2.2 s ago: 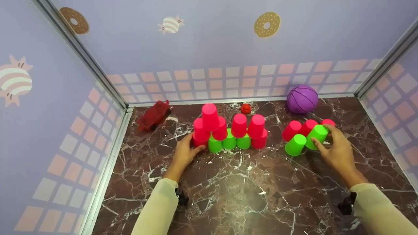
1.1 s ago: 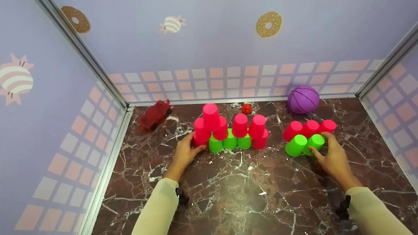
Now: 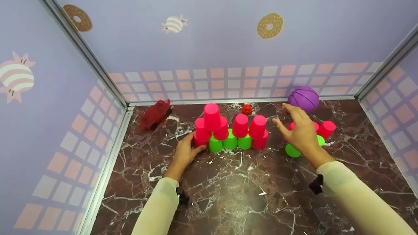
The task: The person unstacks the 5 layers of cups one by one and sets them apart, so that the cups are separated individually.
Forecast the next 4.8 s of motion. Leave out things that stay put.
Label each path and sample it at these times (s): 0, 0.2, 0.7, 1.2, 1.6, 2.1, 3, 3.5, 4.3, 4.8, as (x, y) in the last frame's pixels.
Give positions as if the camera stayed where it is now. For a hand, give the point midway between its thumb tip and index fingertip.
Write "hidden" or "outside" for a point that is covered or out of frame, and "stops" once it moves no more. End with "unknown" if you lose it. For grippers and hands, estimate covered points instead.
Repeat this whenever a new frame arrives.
pink plastic cup: (212, 116) (212, 116) (212, 116) (212, 116) (212, 116) (214, 116) (246, 109) (276, 110) (315, 121) (335, 129)
right hand: (276, 111) (261, 110) (230, 111) (213, 111) (209, 110) (210, 110) (243, 103) (273, 104) (313, 115) (333, 122)

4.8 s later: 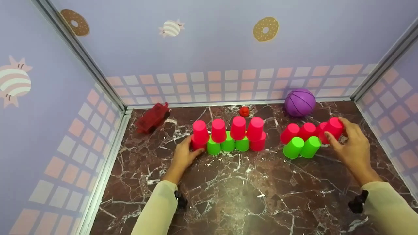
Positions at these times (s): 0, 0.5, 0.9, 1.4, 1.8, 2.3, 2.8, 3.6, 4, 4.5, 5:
pink plastic cup: (332, 130) (333, 138) (330, 144) (329, 147) stops
right hand: (329, 123) (330, 132) (328, 137) (328, 142) (327, 142) (327, 141) (328, 138) (307, 120) (282, 116) (256, 123) (252, 125)

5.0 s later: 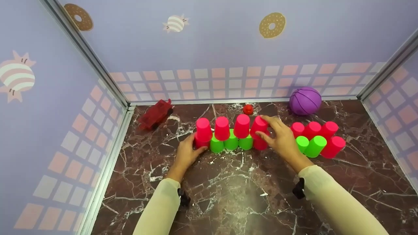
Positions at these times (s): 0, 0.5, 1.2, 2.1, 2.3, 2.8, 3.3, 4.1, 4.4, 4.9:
pink plastic cup: (259, 127) (259, 126) (259, 127) (259, 126) (259, 127) (258, 127) (267, 128) (292, 152) (298, 160) (300, 162)
right hand: (256, 123) (256, 123) (256, 123) (256, 123) (256, 124) (256, 123) (266, 123) (293, 146) (298, 153) (300, 157)

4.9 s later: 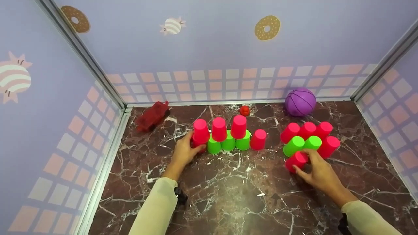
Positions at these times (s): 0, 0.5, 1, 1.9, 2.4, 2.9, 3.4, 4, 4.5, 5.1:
pink plastic cup: (238, 127) (238, 127) (238, 127) (238, 127) (238, 126) (238, 127) (238, 126) (256, 126) (286, 132) (313, 141)
right hand: (296, 157) (296, 152) (279, 134) (245, 124) (237, 123) (236, 124) (235, 124) (254, 123) (285, 129) (313, 137)

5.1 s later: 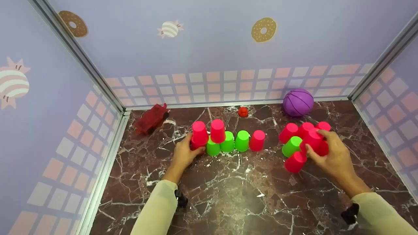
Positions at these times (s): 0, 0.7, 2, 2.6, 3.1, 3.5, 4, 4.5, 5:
pink plastic cup: (312, 141) (321, 150) (316, 161) (315, 161) (308, 162) stops
right hand: (311, 137) (318, 144) (314, 158) (315, 156) (308, 141) (284, 130) (257, 125) (238, 127) (224, 128)

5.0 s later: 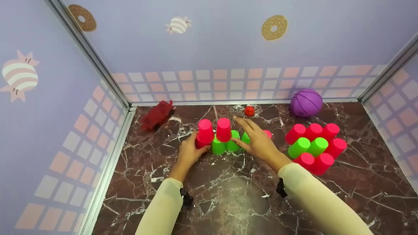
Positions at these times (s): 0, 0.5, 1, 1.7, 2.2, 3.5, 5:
pink plastic cup: (223, 130) (223, 130) (224, 130) (225, 128) (236, 127) (288, 125) (348, 156)
right hand: (230, 126) (224, 127) (222, 127) (222, 125) (232, 124) (285, 122) (346, 149)

